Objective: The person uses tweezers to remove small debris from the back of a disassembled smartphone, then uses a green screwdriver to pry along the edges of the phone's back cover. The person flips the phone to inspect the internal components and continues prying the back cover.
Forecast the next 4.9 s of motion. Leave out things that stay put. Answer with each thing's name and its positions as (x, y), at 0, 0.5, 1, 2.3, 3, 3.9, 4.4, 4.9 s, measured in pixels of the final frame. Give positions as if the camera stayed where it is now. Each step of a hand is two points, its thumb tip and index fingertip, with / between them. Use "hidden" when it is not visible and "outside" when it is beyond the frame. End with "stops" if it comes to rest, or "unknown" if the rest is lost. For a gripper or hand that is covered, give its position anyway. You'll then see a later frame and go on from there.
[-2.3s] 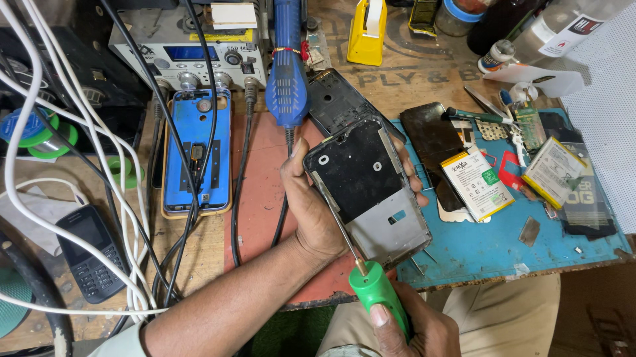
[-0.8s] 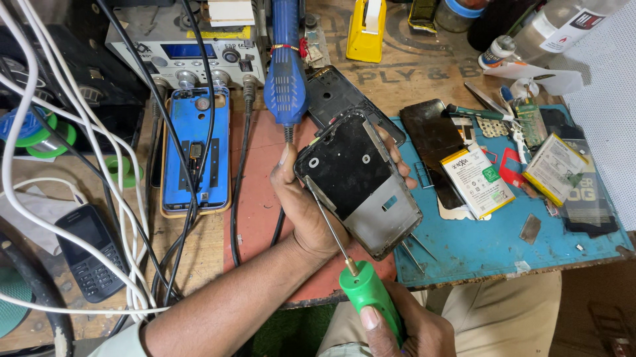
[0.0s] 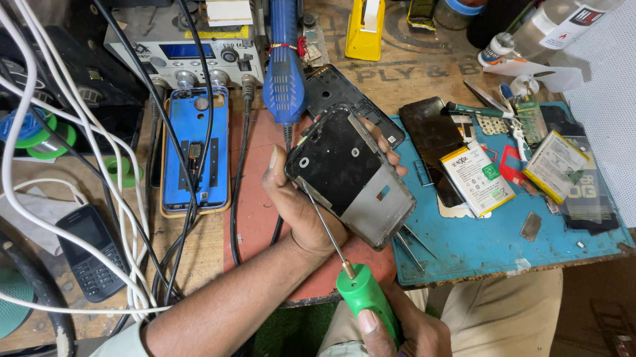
disassembled smartphone frame: (351, 178) (335, 168) (338, 169) (430, 181) (414, 203) (426, 226) (427, 225) (434, 216)
green screwdriver tool: (366, 299) (368, 313) (302, 338) (464, 282) (530, 235) (507, 191) (545, 170) (556, 175)
left hand: (267, 149)/(366, 128) (248, 165)/(342, 127) (255, 153)/(348, 125) (377, 144)/(378, 125) (402, 172)/(403, 122) (409, 192)/(424, 142) (420, 192)/(422, 119) (424, 193)/(440, 175)
right hand: (371, 316)/(373, 279) (375, 324)/(372, 301) (328, 349)/(333, 311) (499, 233)/(416, 216) (509, 222)/(502, 213) (472, 222)/(469, 183) (483, 173)/(512, 153) (492, 175)/(529, 161)

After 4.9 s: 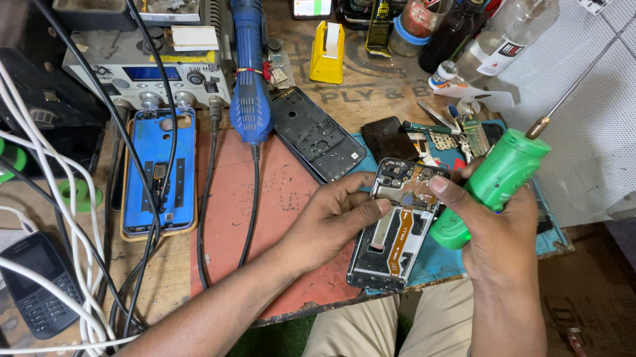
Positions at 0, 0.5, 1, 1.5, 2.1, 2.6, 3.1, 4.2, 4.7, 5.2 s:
disassembled smartphone frame: (396, 225) (385, 229) (386, 231) (387, 230) (385, 235) (383, 241) (394, 217) (342, 186) (331, 184) (310, 175)
green screwdriver tool: (494, 183) (516, 211) (547, 201) (487, 199) (494, 197) (485, 183) (504, 193) (395, 262) (366, 285) (347, 307)
left hand: (385, 204)/(399, 187) (378, 199)/(391, 181) (381, 204)/(395, 185) (385, 209)/(397, 183) (386, 209)/(401, 195) (385, 209)/(398, 202) (397, 219)/(363, 151) (311, 140)/(374, 137) (273, 132)/(351, 130) (238, 140)/(329, 124)
right hand: (443, 185)/(472, 172) (471, 222)/(475, 206) (514, 205)/(509, 193) (435, 200)/(462, 186) (436, 199)/(465, 186) (423, 193)/(450, 179) (438, 192)/(475, 182) (406, 262)/(387, 236) (369, 290)/(368, 257) (350, 317)/(347, 283)

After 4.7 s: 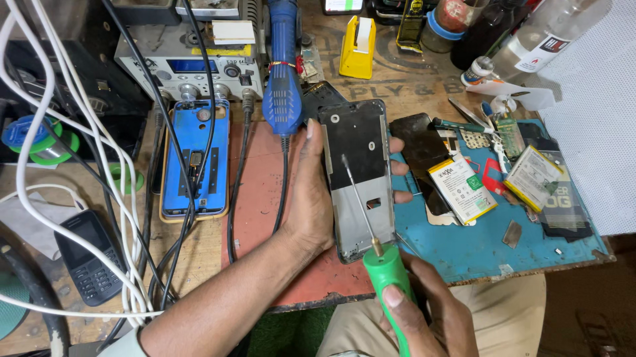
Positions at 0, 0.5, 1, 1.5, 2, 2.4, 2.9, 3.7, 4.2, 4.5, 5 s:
disassembled smartphone frame: (360, 178) (340, 169) stops
green screwdriver tool: (390, 283) (369, 304) (363, 301) (361, 297) (361, 294) (359, 292) (357, 290) (355, 289) (355, 287) stops
left hand: (304, 125)/(381, 125) (271, 132)/(360, 118) (268, 140)/(354, 116) (269, 142)/(362, 125) (269, 143)/(363, 125) (269, 143)/(363, 120) (268, 143)/(362, 120) (267, 145)/(362, 122) (267, 144)/(362, 128) (269, 145)/(363, 122) (271, 147)/(362, 121)
right hand: (394, 287)/(393, 255) (372, 314)/(370, 280) (366, 311)/(365, 277) (365, 308)/(364, 269) (365, 300)/(362, 270) (363, 300)/(359, 268) (362, 298)/(357, 267) (359, 296)/(354, 265) (359, 295)/(352, 264) (359, 295)/(352, 262) (356, 290)/(350, 257)

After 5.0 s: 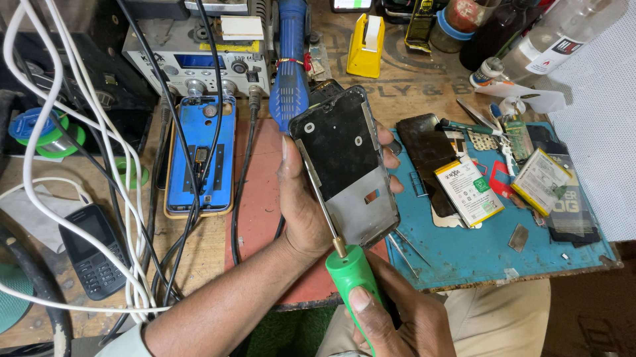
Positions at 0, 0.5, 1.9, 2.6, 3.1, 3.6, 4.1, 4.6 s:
disassembled smartphone frame: (345, 173) (344, 171) (331, 157) (384, 208) (393, 235) (388, 229) (351, 172) (354, 176)
green screwdriver tool: (354, 284) (351, 279) (337, 316) (496, 255) (576, 243) (585, 245) (464, 330) (462, 337)
left hand: (277, 145)/(370, 121) (275, 144)/(368, 120) (280, 169)/(336, 116) (343, 133)/(430, 161) (375, 160)/(444, 199) (358, 150)/(442, 183) (286, 123)/(378, 117) (289, 121)/(386, 126)
right hand: (359, 290)/(353, 257) (358, 288)/(350, 254) (365, 312)/(332, 288) (476, 270)/(495, 221) (538, 255)/(568, 198) (557, 256)/(580, 206) (463, 343)/(471, 300) (465, 348)/(469, 312)

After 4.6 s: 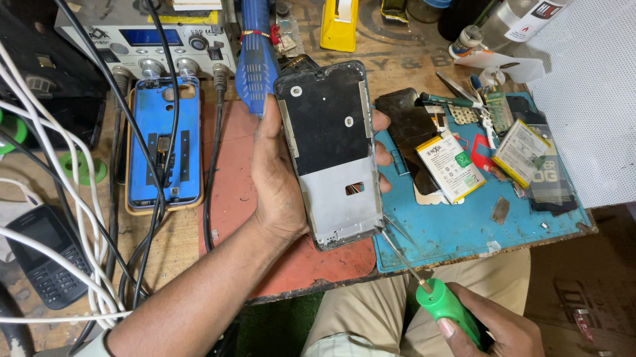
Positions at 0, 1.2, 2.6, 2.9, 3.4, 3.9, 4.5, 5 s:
disassembled smartphone frame: (331, 156) (322, 147) (243, 121) (215, 208) (253, 265) (281, 297) (280, 300) (278, 311)
green screwdriver tool: (445, 309) (395, 336) (437, 222) (444, 226) stops
metal tweezers: (396, 233) (396, 233) (396, 233) (396, 233) (383, 214) (395, 202) (307, 181) (311, 191)
left hand: (256, 99)/(362, 101) (245, 94)/(347, 88) (129, 94)/(236, 52) (98, 225)/(178, 148) (256, 324)/(192, 243) (276, 316)/(253, 286) (319, 352)/(237, 321) outside/(252, 305)
right hand: (449, 320)/(452, 284) (399, 349)/(403, 310) (432, 237)/(445, 217) (441, 228)/(445, 207) (380, 239)/(388, 205) (374, 213)/(364, 207) (312, 209)/(323, 179) (304, 219)/(315, 192)

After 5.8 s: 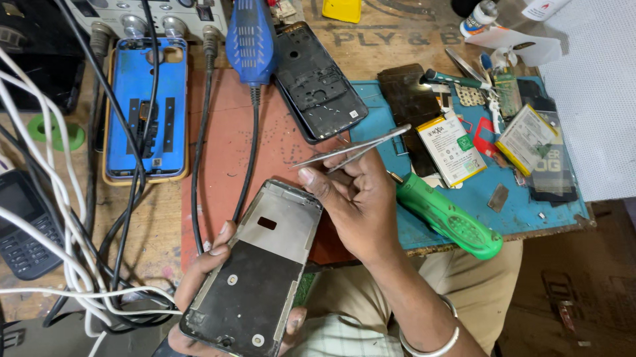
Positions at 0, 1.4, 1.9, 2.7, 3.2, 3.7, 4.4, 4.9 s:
disassembled smartphone frame: (256, 266) (228, 217) (234, 207) (243, 199) stops
metal tweezers: (356, 149) (352, 138) (349, 141) (349, 116) (347, 116) (305, 116) (296, 121) (289, 127)
left hand: (302, 305)/(235, 253) (188, 244)/(184, 236) (194, 233)/(190, 229) (210, 210)/(199, 216) (206, 212)/(191, 202) (204, 209)/(191, 200) (206, 209)/(189, 207) (210, 203)/(188, 221)
right hand: (311, 176)/(326, 158) (315, 166)/(339, 150) (317, 165)/(319, 149) (315, 146)/(327, 126) (308, 144)/(320, 124) (273, 153)/(280, 128) (263, 153)/(274, 131) (263, 162)/(263, 139)

